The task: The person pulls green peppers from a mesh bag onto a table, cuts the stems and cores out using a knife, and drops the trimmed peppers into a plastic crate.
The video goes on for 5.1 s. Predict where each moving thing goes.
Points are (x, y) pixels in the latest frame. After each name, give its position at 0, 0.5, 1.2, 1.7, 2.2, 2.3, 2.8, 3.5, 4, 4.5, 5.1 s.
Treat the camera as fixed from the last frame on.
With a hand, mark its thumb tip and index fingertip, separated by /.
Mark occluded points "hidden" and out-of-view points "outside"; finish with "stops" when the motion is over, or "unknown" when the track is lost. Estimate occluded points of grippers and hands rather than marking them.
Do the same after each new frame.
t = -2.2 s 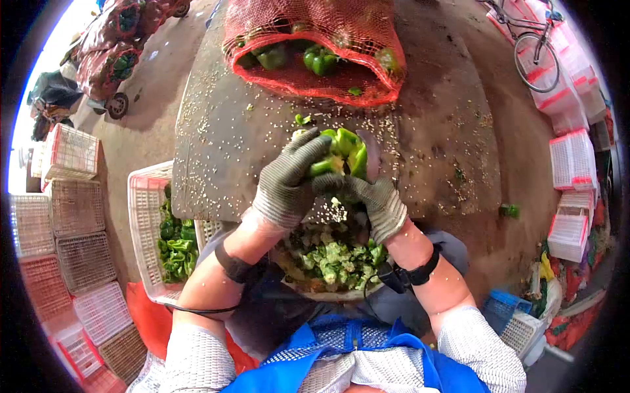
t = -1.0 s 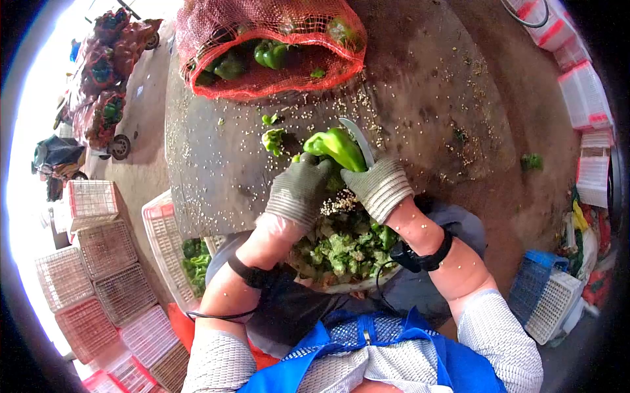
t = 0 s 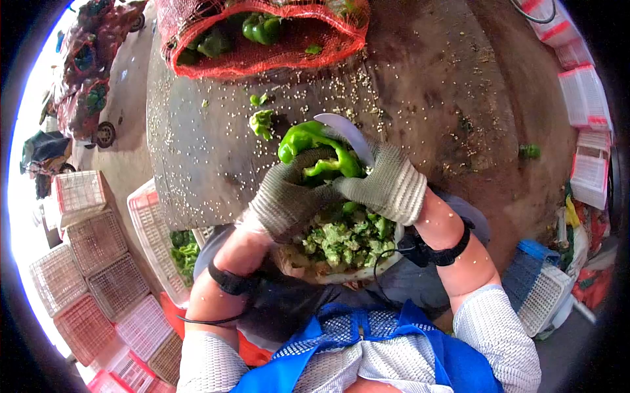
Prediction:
curved knife: (354, 138) (379, 125) (342, 148) (317, 245) (313, 204) (331, 190) (356, 141) (334, 150) (316, 232) (332, 210) (365, 154)
green pepper: (317, 150) (320, 163) (284, 178) (138, 307) hidden hidden hidden hidden hidden hidden hidden
green pepper: (261, 28) (261, 28) (261, 28) (261, 28) (261, 28) (261, 28) (261, 28) (261, 28) (261, 28) (261, 28) (253, 130)
left hand: (338, 187)/(332, 157) (266, 220)/(288, 168) (270, 178)/(309, 164) (135, 318)/(143, 288) (252, 209)/(265, 213) (311, 210)/(299, 193) (258, 120)/(282, 125) (302, 226)/(310, 207) (194, 290)/(180, 272) (228, 46)/(231, 39) (274, 163)/(234, 94)
right hand: (338, 185)/(325, 133) (356, 170)/(342, 142) (312, 183)/(307, 129) (291, 285)/(279, 221) (292, 262)/(285, 182) (303, 249)/(298, 157) (315, 180)/(315, 122) (292, 192)/(297, 172) (314, 273)/(285, 225) (329, 237)/(324, 207) (351, 185)/(344, 132)

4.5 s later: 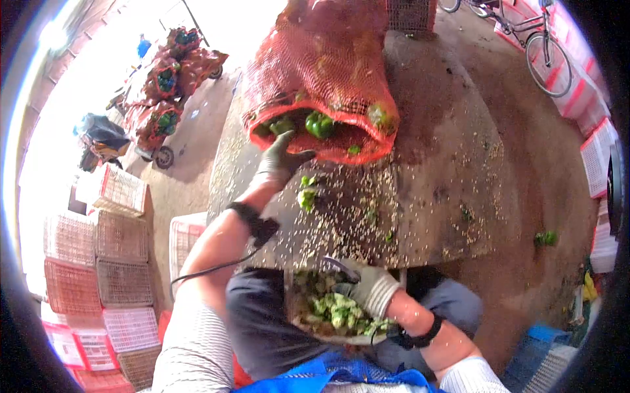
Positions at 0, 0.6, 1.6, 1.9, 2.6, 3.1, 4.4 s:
curved knife: (343, 268) (370, 228) (347, 241) (369, 223) (375, 226) (357, 234) (381, 222)
green pepper: (319, 124) (301, 200) (285, 196) (339, 233) (338, 235) (327, 258) (353, 252)
left hand: (296, 137)/(297, 130) (310, 225)/(294, 172) (259, 198)/(276, 171) (343, 259)/(333, 207) (290, 195)/(313, 201) (209, 257)/(201, 243) (325, 316)/(347, 314)
right hand: (336, 286)/(338, 266) (357, 248)/(359, 212) (329, 255)/(329, 237) (342, 240)/(357, 202) (346, 238)/(341, 226) (329, 256)/(346, 220) (362, 230)/(349, 229)

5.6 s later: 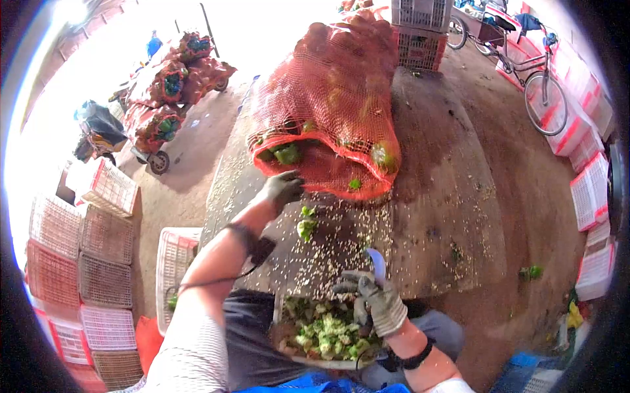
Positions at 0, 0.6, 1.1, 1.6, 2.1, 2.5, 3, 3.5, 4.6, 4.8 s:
curved knife: (378, 267) (389, 233) (378, 245) (365, 246) (366, 243) (373, 248) (377, 241) (382, 235) (383, 237) (382, 250)
red mesh bag: (330, 103) (328, 101) (322, 115) (326, 121) (334, 103) (342, 102) (345, 100) (352, 101) (343, 106) (343, 100)
green pepper: hidden hidden hidden hidden hidden hidden (278, 241) (286, 252) stops
green pepper: hidden hidden hidden hidden hidden hidden (305, 184) (305, 180) (305, 180) (292, 203)
green pepper: hidden hidden hidden hidden hidden hidden hidden (311, 172) (299, 187) (297, 202)
left hand: (301, 180)/(301, 172) (264, 105)/(264, 103) (246, 120)/(243, 117) (262, 112)/(259, 110) (286, 118)/(285, 116) (290, 99)/(287, 99) (293, 139)/(293, 137) (333, 108)/(328, 103) (293, 125)/(290, 120) (300, 138)/(298, 132)
right hand: (360, 279)/(362, 255) (372, 236)/(370, 234) (358, 251)/(368, 242) (350, 255)/(346, 255) (351, 250)/(344, 249) (354, 254)/(350, 256) (360, 248)/(365, 241) (366, 239)/(382, 228) (364, 239)/(361, 237) (363, 255)/(364, 251)

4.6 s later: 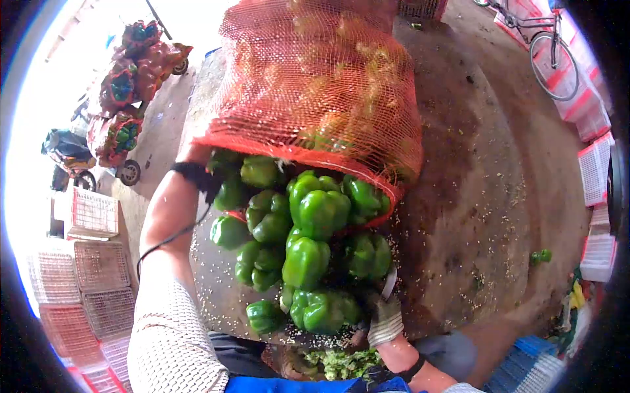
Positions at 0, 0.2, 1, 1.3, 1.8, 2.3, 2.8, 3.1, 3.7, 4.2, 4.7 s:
curved knife: (390, 283) (388, 281) hidden hidden (403, 284) (440, 354) outside outside outside outside outside
red mesh bag: (317, 88) (316, 85) (335, 90) (335, 110) (294, 135) stops
green pepper: hidden hidden (308, 348) (315, 357) (315, 357) (326, 355) outside outside outside (247, 380) (325, 387)
green pepper: (264, 316) (264, 316) (257, 346) (292, 360) stops
large green pepper: (319, 204) (321, 208) (344, 282) (351, 285) stops
green pepper: (260, 264) (253, 289) (250, 316) (247, 312) stops
green pepper: (270, 216) (271, 240) (275, 292) stops
left hand: (252, 119)/(248, 109) (263, 138)/(261, 126) (288, 145)/(286, 130) (323, 119)/(317, 104) (224, 333)/(207, 317) (332, 374)/(327, 352) outside outside outside outside/(242, 392) outside/(335, 391)
right hand: (365, 290)/(361, 282) (365, 290)/(365, 280) (367, 293)/(368, 282) (368, 296)/(364, 288) (375, 295)/(373, 299) (412, 362)/(415, 344) outside outside outside outside outside

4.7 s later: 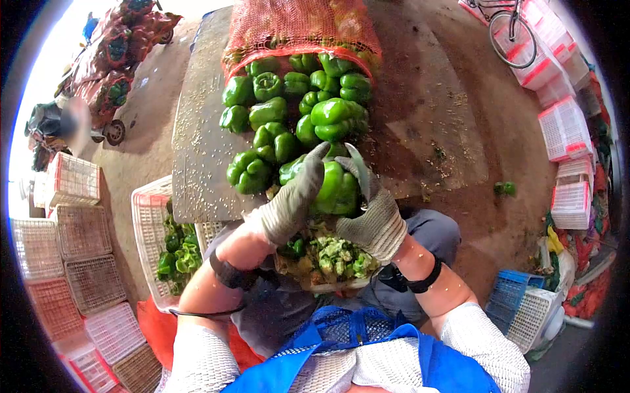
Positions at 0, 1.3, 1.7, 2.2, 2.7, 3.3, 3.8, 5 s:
curved knife: (361, 172) (350, 157) (335, 164) (349, 175) (348, 169) (345, 192) (382, 146) (365, 245)
green pepper: (333, 189) (336, 192) (322, 204) (340, 199) (332, 193) (347, 223) (375, 191) hidden
left hand: (319, 167)/(345, 159) (153, 194)/(165, 191) (238, 230)/(224, 195) (356, 228)/(348, 194) (337, 213)/(335, 191) (343, 253)/(354, 239) (332, 234)/(334, 216) (261, 282)/(253, 264)
right hand: (327, 218)/(342, 156) (336, 195)/(325, 157) (323, 203)/(309, 174) (328, 206)/(330, 179) (326, 206)/(327, 163) (328, 231)/(329, 193) (388, 167)/(356, 161) (343, 270)/(331, 245)

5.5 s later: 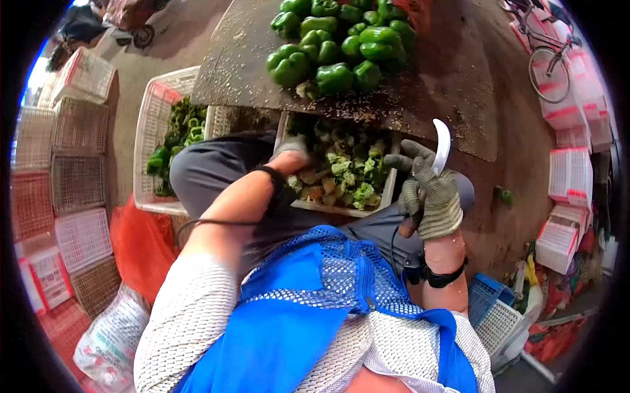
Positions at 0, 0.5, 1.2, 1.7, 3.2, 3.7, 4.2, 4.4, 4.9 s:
curved knife: (442, 147) (434, 132) (390, 194) (379, 182) (398, 142) (429, 147) (230, 69) (185, 92) (279, 100)
green pepper: (311, 153) (334, 151) (312, 174) (344, 154) (359, 156) (395, 171) (200, 123) (125, 157) hidden
left hand: (308, 154)/(303, 145) (373, 206)/(347, 111) (339, 226)/(317, 131) (374, 231)/(407, 101) (365, 130)/(369, 124) (329, 120)/(363, 124) (231, 229)/(284, 219) (145, 220)/(169, 184) (233, 131)/(223, 104)
right hand: (417, 157)/(404, 143) (391, 152)/(391, 116) (363, 217)/(356, 199) (341, 207)/(342, 182) (362, 174)/(371, 136) (406, 169)/(395, 145) (216, 98)/(221, 82) (168, 113)/(171, 104) (247, 128)/(263, 83)

